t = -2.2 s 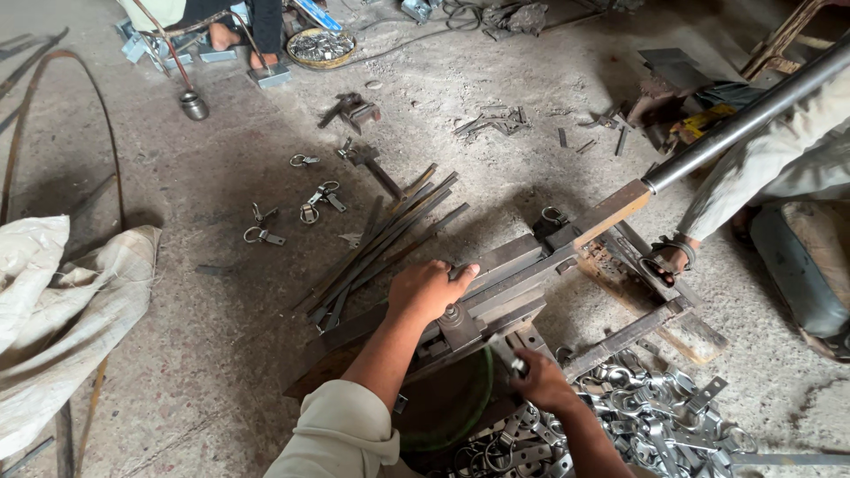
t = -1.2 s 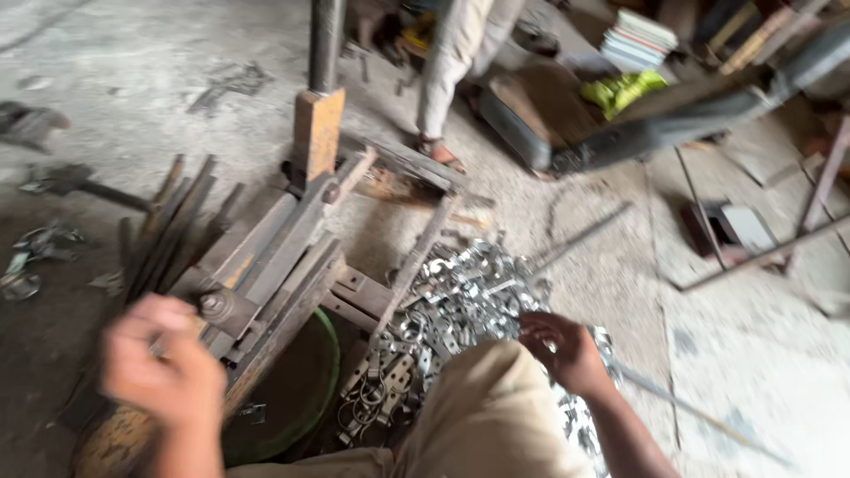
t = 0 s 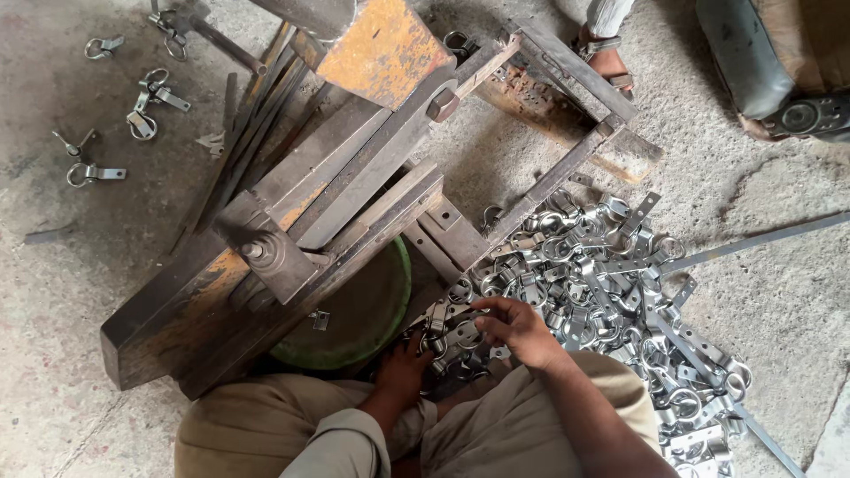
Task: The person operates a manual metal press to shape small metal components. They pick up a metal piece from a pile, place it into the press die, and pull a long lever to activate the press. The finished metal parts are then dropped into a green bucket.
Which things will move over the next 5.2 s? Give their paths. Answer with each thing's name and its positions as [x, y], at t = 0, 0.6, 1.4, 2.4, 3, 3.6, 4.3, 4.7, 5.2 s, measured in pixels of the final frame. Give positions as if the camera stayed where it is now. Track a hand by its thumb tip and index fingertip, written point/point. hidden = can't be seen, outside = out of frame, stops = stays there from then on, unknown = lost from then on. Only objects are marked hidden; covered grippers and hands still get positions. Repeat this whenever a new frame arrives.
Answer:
bunch of metal ring brackets: hidden hidden [439, 332] [427, 363] [437, 396] [367, 392] [392, 377] [390, 370] [398, 375]
left hand: [412, 390]/[431, 357] [420, 372]/[429, 356] [417, 358]/[425, 335] [430, 380]/[420, 341] [444, 455]/[423, 373] [349, 361]/[385, 351] [370, 365]/[400, 349] [374, 364]/[402, 346] [380, 368]/[411, 351]
right hand: [479, 323]/[474, 310] [478, 323]/[473, 309] [476, 319]/[471, 306] [425, 388]/[421, 359] [457, 387]/[452, 355] [358, 425]/[339, 369] [465, 357]/[456, 329] [462, 347]/[450, 321] [482, 311]/[495, 284]

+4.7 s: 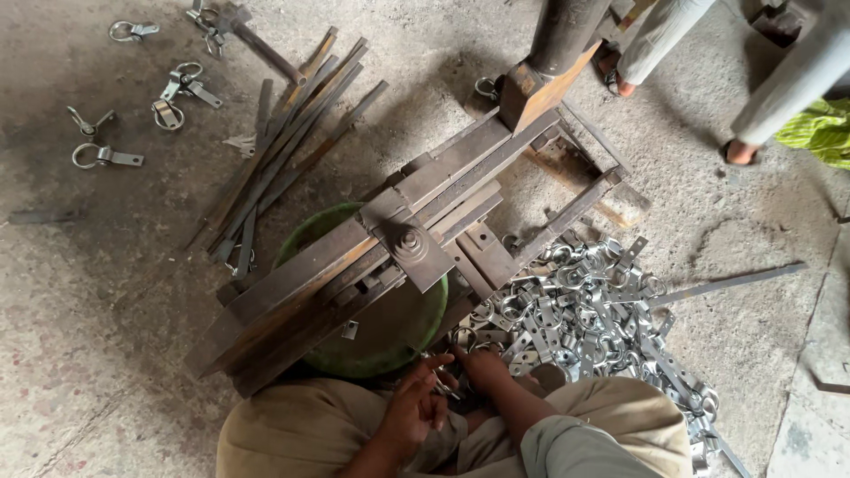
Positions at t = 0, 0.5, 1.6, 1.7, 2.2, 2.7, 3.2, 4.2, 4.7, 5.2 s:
bunch of metal ring brackets: [440, 381] [447, 386] [428, 369] [429, 370] [418, 371] [418, 359] [413, 356] [413, 357] [409, 355] [407, 354]
left hand: [428, 374]/[446, 360] [434, 378]/[454, 365] [427, 381]/[445, 376] [427, 384]/[443, 378] [421, 380]/[435, 381] [421, 372]/[434, 375] [417, 374]/[427, 376] [420, 371]/[428, 375] [423, 367]/[426, 371] [415, 361]/[421, 367]
right hand: [467, 370]/[455, 346] [492, 335]/[503, 311] [487, 310]/[515, 288] [484, 309]/[513, 287] [479, 304]/[499, 287] [469, 305]/[495, 281] [474, 308]/[497, 288] [482, 322]/[482, 322] [482, 323]/[486, 320] [486, 309]/[484, 308]

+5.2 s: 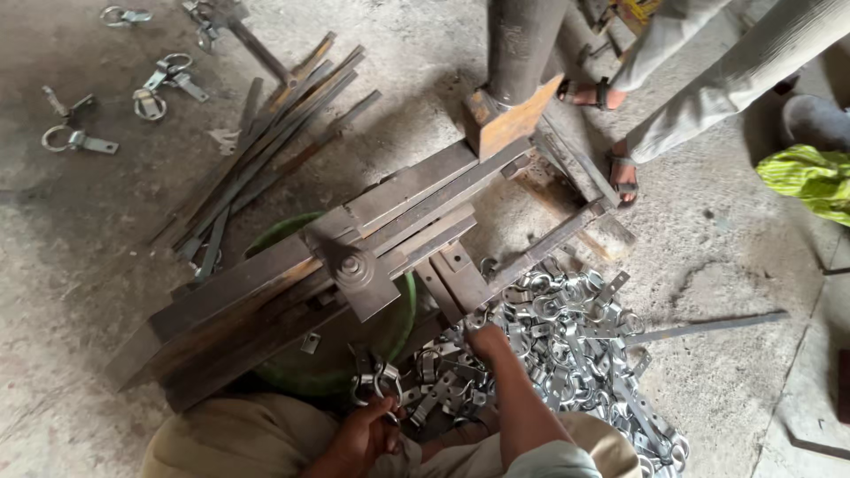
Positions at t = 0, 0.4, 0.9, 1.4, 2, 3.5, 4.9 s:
bunch of metal ring brackets: [376, 384] [380, 387] [379, 390] [379, 392] [375, 401] outside [326, 374]
metal ring bracket: hidden hidden hidden hidden [490, 345] [672, 454] [441, 357]
left hand: [384, 393]/[390, 398] [391, 403]/[397, 409] [391, 405]/[396, 404] [395, 395]/[399, 411] [366, 400]/[383, 405] [423, 461]/[441, 461] [348, 302]/[348, 328]
right hand: [467, 338]/[465, 336] [459, 339]/[477, 342] [461, 332]/[468, 316] [455, 330]/[464, 317] [480, 362]/[491, 342] outside/[595, 451] [432, 414]/[451, 358]

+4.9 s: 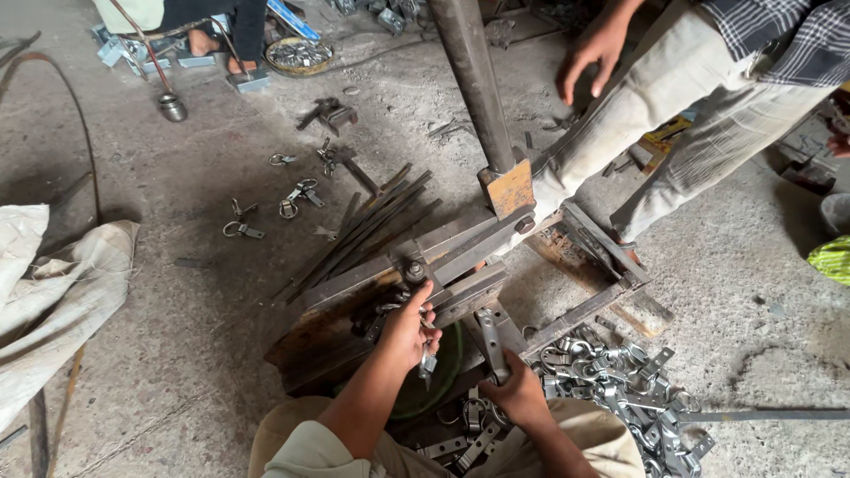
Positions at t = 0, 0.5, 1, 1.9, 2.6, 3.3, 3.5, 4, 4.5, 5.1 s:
bunch of metal ring brackets: [412, 332] [416, 331] [424, 323] [422, 323] [424, 321] [430, 326] [427, 326] stops
metal ring bracket: [491, 345] [475, 308] [458, 321] [453, 323] [453, 319] [453, 319] [450, 319] [453, 319] [457, 318] [471, 302]
left hand: [429, 284]/[427, 308] [431, 294]/[431, 329] [435, 296]/[437, 331] [437, 296]/[439, 331] [437, 291]/[442, 325] [434, 291]/[438, 329] [433, 292]/[436, 330] stops
right hand: [482, 384]/[499, 350] [467, 338]/[483, 316] [452, 347]/[466, 322] [448, 349]/[460, 322] [449, 352]/[466, 326] [449, 347]/[463, 318] [448, 346]/[461, 318] [449, 345]/[464, 321] [457, 344]/[468, 318] [465, 323]/[481, 305]

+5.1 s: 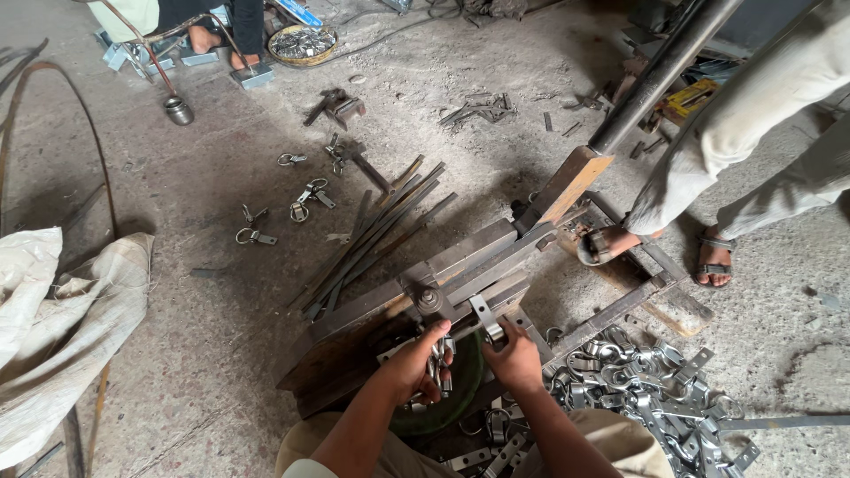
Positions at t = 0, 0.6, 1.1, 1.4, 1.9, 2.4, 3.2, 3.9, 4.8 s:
metal ring bracket: [487, 321] [466, 332] [465, 336] [466, 334] [467, 331] [474, 326] [338, 187] [326, 203] [326, 203]
metal ring bracket: hidden hidden hidden hidden hidden hidden hidden [463, 357] [482, 328]
left hand: [442, 321]/[447, 364] [441, 322]/[448, 362] [441, 322]/[448, 361] [441, 323]/[448, 362] [442, 317]/[446, 358] [444, 315]/[447, 356] [443, 317]/[456, 352] [444, 325]/[459, 374] [436, 321]/[417, 360]
right hand: [483, 343]/[499, 321] [460, 350]/[475, 325] [453, 352]/[472, 326] [459, 348]/[471, 321] [463, 346]/[474, 320] [474, 346]/[483, 320] [478, 325]/[485, 322] [466, 342]/[451, 341] [474, 360]/[488, 320]

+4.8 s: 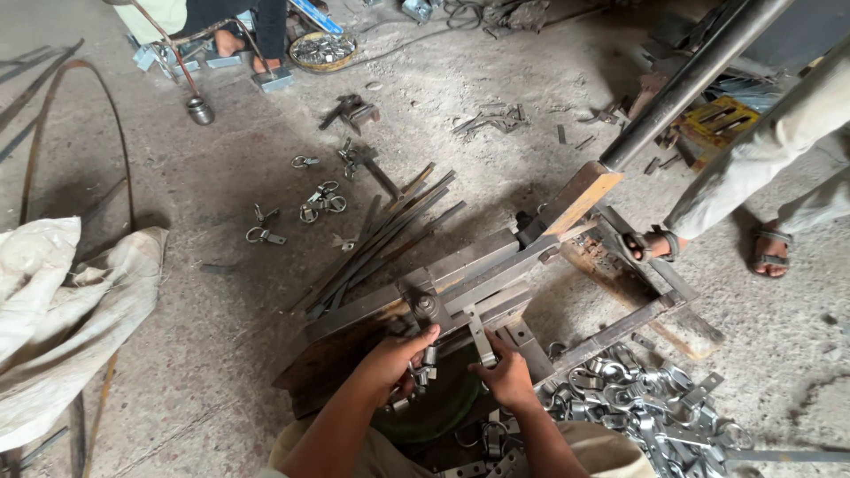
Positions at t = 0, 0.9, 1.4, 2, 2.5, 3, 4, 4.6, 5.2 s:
bunch of metal ring brackets: [418, 364] [424, 357] [423, 356] [423, 361] [426, 357] [427, 354] [425, 355] [429, 371] [427, 378]
metal ring bracket: [481, 337] [479, 350] [480, 346] [502, 330] [476, 336] [472, 338] [481, 338] [422, 158] [273, 237]
left hand: [432, 328]/[411, 366] [434, 323]/[420, 354] [431, 323]/[421, 351] [430, 323]/[420, 354] [433, 322]/[424, 355] [430, 322]/[425, 354] [431, 318]/[421, 354] [429, 317]/[449, 352] [440, 318]/[450, 364]
right hand: [471, 369]/[487, 329] [469, 378]/[480, 334] [471, 362]/[490, 340] [491, 345]/[513, 330] [465, 344]/[485, 327] [459, 346]/[480, 329] [474, 346]/[489, 335] [530, 281]/[524, 292] [494, 362]/[490, 351]

